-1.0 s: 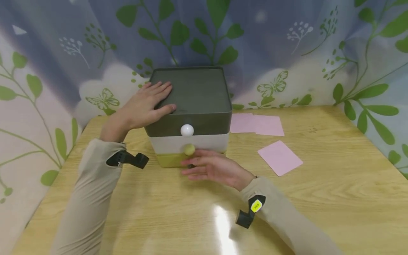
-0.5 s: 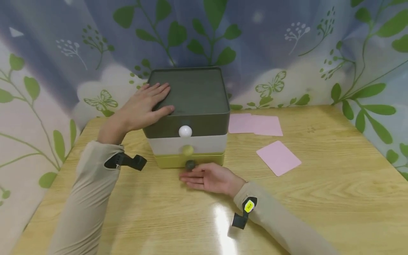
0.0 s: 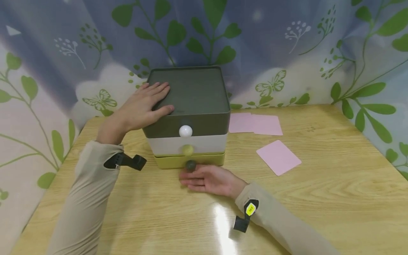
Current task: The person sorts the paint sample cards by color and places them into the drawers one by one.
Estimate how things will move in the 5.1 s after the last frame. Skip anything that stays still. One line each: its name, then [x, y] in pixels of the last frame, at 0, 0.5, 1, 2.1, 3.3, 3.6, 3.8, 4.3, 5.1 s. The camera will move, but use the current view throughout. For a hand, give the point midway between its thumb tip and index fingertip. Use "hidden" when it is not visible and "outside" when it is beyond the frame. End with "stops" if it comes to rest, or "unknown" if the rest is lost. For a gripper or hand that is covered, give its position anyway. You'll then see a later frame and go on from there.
yellow-green drawer with dark knob: [190, 162] [190, 168] [189, 177] [189, 182] [194, 180] stops
pink paint sample card: [279, 157] [279, 157] [279, 157] [279, 157] [280, 156] [281, 162] [279, 163] [266, 161] [235, 169]
right hand: [190, 169] [189, 183] [189, 200] [196, 210] [280, 156] [282, 161] [283, 157] [270, 156] [245, 162]

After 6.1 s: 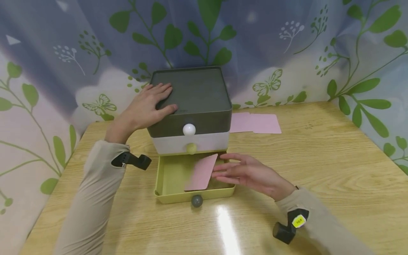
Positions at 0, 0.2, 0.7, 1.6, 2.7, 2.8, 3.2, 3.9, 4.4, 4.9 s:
pink paint sample card: [202, 174] [185, 174] stops
pink paint sample card: [266, 123] [266, 123] [266, 123] [266, 123] [266, 123] [266, 123] [264, 123] [266, 134] [272, 150] [271, 156]
right hand: [223, 162] [215, 163] [218, 163] [237, 156] [251, 142] [254, 140] [262, 131] [264, 133] [268, 143] [271, 149]

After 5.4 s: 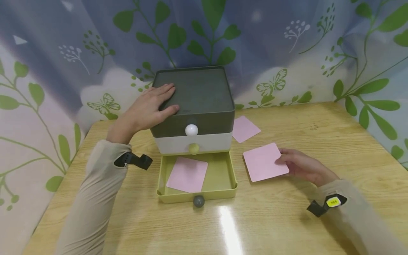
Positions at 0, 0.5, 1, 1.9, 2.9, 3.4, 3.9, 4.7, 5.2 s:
pink paint sample card: [265, 162] [259, 163] [257, 161] [240, 166] [216, 172] stops
right hand: [268, 157] [266, 157] [266, 155] [252, 158] [231, 159] [244, 148] [251, 136] [256, 133] [244, 132]

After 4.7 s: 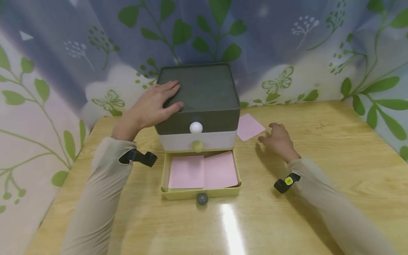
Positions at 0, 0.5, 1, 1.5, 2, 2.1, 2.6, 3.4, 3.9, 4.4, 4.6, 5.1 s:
pink paint sample card: [249, 127] [248, 126] [254, 139] [265, 147] [264, 153] [264, 155] [261, 157] [243, 169] [200, 169] stops
right hand: [261, 131] [248, 131] [258, 142] [266, 140] [267, 146] [267, 147] [268, 146] [248, 156] [233, 157] [237, 160] [235, 165] [224, 184]

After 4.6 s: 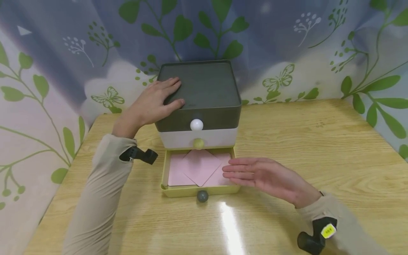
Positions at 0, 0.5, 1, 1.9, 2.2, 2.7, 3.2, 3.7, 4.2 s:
yellow-green drawer with dark knob: [201, 174] [201, 174] [201, 174] [200, 171] [199, 167] [200, 161] [199, 157] stops
pink paint sample card: [184, 169] [184, 169] [184, 169] [183, 166] [182, 160] hidden hidden hidden hidden
pink paint sample card: [221, 170] [221, 170] [221, 170] [221, 165] [220, 160] hidden hidden hidden hidden
pink paint sample card: [201, 167] [201, 167] [201, 167] [200, 164] [199, 159] hidden hidden hidden hidden
right hand: [235, 163] [225, 182] [214, 196] [206, 188] [205, 176] [207, 163] [206, 157] [204, 160] [203, 161]

